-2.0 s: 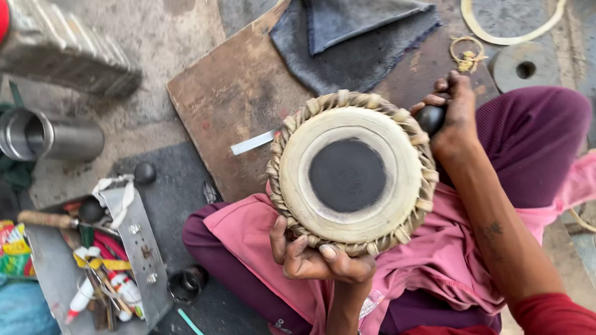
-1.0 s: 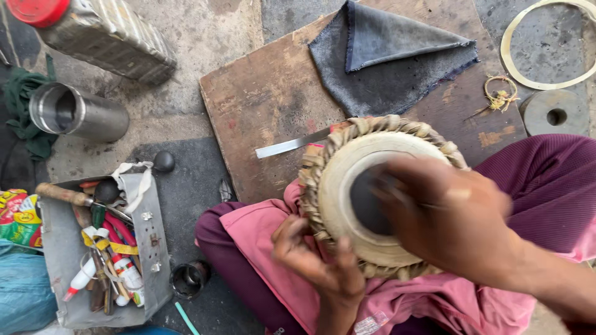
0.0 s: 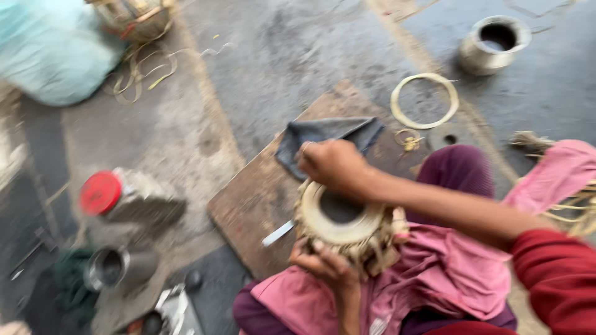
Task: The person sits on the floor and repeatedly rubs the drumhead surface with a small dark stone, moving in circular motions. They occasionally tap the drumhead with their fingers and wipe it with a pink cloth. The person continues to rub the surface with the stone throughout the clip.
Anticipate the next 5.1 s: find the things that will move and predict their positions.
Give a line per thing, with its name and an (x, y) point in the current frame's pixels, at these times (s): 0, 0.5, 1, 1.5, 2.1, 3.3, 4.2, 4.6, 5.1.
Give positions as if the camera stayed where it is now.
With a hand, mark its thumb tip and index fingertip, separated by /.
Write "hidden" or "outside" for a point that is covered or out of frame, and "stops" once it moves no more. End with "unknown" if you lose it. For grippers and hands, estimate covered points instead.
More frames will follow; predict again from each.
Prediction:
small tabla drum with braided rim and black centre: (346, 219) (344, 228) (346, 221) (347, 221) (360, 227) (377, 209) (349, 243) stops
smooth dark polishing stone: hidden hidden hidden hidden hidden hidden (367, 219) (333, 273) (330, 244)
left hand: (325, 245)/(312, 240) (321, 253)/(306, 250) (332, 248)/(322, 248) (324, 261)/(308, 256) (342, 267)/(326, 258) (383, 264)/(371, 262) (350, 291)/(326, 296) (345, 260)/(321, 260) (341, 239)/(333, 239)
right hand: (308, 176)/(305, 161) (307, 181)/(308, 168) (307, 198)/(308, 187) (306, 214)/(309, 204) (319, 198)/(332, 192) (347, 177)/(364, 171) (359, 183)/(348, 192) (382, 156)/(357, 155) (361, 140)/(351, 148)

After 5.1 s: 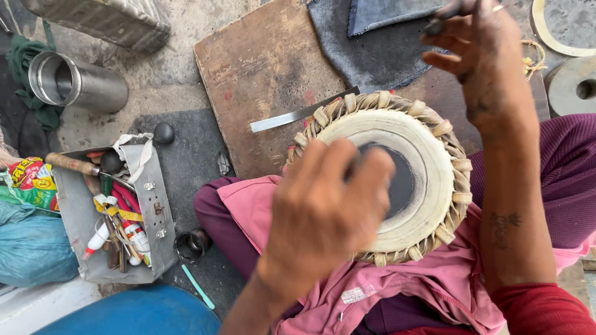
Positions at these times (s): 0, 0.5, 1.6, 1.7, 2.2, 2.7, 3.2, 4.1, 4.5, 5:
small tabla drum with braided rim and black centre: (379, 177) (378, 176) (382, 178) (387, 175) (382, 174) (376, 170) (388, 156) (390, 153) (387, 159) (390, 163)
left hand: (372, 169)/(362, 164) (452, 210)/(431, 221) unknown
right hand: (494, 2)/(456, 18) (420, 58)/(377, 68) (394, 89)/(381, 74) (390, 95)/(377, 83) (392, 70)/(376, 63) (394, 79)/(383, 61) (416, 96)/(404, 60) (425, 86)/(417, 60) (424, 90)/(422, 57) (427, 95)/(428, 58)

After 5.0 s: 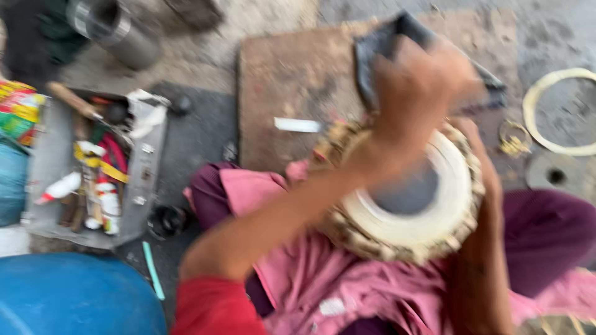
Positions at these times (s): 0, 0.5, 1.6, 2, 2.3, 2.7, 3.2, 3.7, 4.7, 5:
small tabla drum with braided rim and black centre: (400, 188) (388, 189) (377, 181) (377, 184) (374, 184) (378, 182) (377, 197) (375, 182) (347, 137) (345, 145)
right hand: (438, 143)/(445, 114) (429, 149)/(436, 119) (436, 157)/(430, 140) (433, 161)/(435, 141) (439, 152)/(434, 151) (451, 141)/(428, 160) (438, 146)/(426, 152) (455, 137)/(430, 144) (428, 129)/(419, 155) (426, 131)/(421, 158)

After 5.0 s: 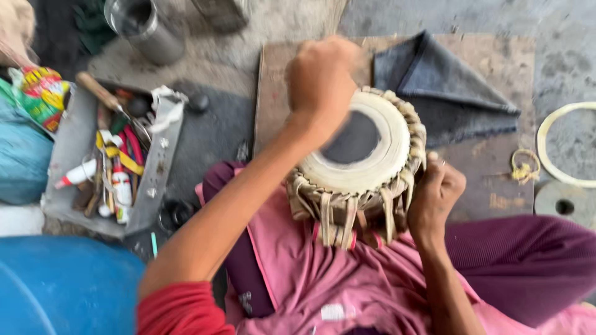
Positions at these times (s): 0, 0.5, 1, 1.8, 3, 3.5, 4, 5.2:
small tabla drum with braided rim and black centre: (354, 158) (352, 160) (354, 160) (338, 159) (340, 160) (334, 146) (406, 205) (398, 205)
smooth dark polishing stone: hidden hidden hidden hidden hidden hidden (332, 209) (447, 221)
left hand: (374, 71)/(379, 71) (389, 79)/(392, 81) (393, 86)/(395, 91) (355, 101)/(355, 101) (345, 118)/(341, 116) (395, 125)/(399, 129) (361, 178)/(326, 216) (366, 209)/(362, 187)
right hand: (435, 152)/(428, 178) (428, 151)/(424, 178) (429, 147)/(420, 174) (417, 151)/(404, 175) (419, 144)/(414, 180) (414, 145)/(413, 162) (480, 200)/(464, 224) (413, 210)/(425, 188)

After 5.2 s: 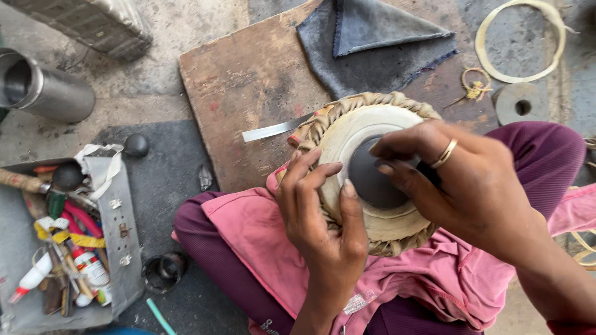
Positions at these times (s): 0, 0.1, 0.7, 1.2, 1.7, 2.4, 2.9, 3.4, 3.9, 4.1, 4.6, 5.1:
small tabla drum with braided rim and black centre: (374, 173) (379, 172) (386, 171) (400, 159) (421, 142) (427, 140) (432, 131) (418, 146) (428, 127) stops
smooth dark polishing stone: (427, 172) (446, 162) (463, 164) hidden hidden hidden hidden hidden hidden hidden hidden hidden
left hand: (345, 190)/(333, 170) (346, 190)/(335, 169) (373, 213)/(345, 163) (392, 205)/(377, 153) (416, 177)/(382, 135) (425, 174)/(392, 146) (423, 168)/(385, 151) (409, 188)/(376, 170) (424, 180)/(393, 162) (427, 178)/(394, 161) (423, 182)/(388, 166) (421, 182)/(394, 172)
right hand: (391, 173)/(394, 148) (411, 142)/(416, 125) (543, 49)/(484, 83) (423, 53)/(424, 42) (462, 1)/(461, 24) (462, 36)/outside (417, 63)/(430, 53) (387, 65)/(405, 67) (418, 12)/(431, 39) (394, 81)/(403, 85) (400, 102)/(410, 103) (443, 42)/(444, 59)

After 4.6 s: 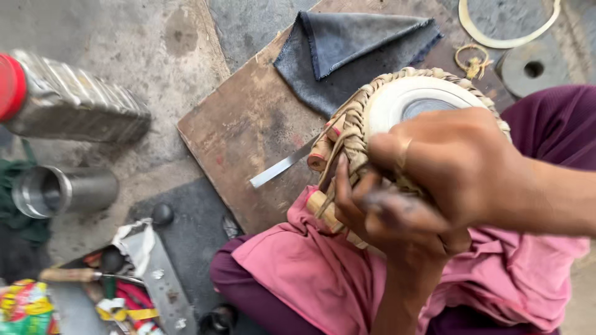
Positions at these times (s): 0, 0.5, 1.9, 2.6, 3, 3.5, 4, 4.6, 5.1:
small tabla drum with braided rim and black centre: (414, 144) (418, 143) (418, 157) (416, 163) (420, 164) (392, 201) (396, 203) (382, 199) (366, 167)
smooth dark polishing stone: hidden hidden hidden hidden hidden (486, 121) (487, 118) (487, 116) (465, 151)
left hand: (429, 204)/(387, 198) (427, 203)/(396, 201) (422, 204)/(398, 204) (413, 205)/(391, 211) (403, 219)/(376, 226) (342, 248)/(310, 250) (320, 260)/(305, 258) (418, 281)/(403, 261) (464, 242)/(437, 210)
right hand: (386, 123)/(397, 120) (415, 48)/(423, 62) (415, 42)/(425, 73) (411, 92)/(420, 71) (415, 78)/(425, 81) (491, 55)/(483, 102) (391, 144)/(406, 162) (454, 69)/(439, 70) (420, 112)/(399, 93)

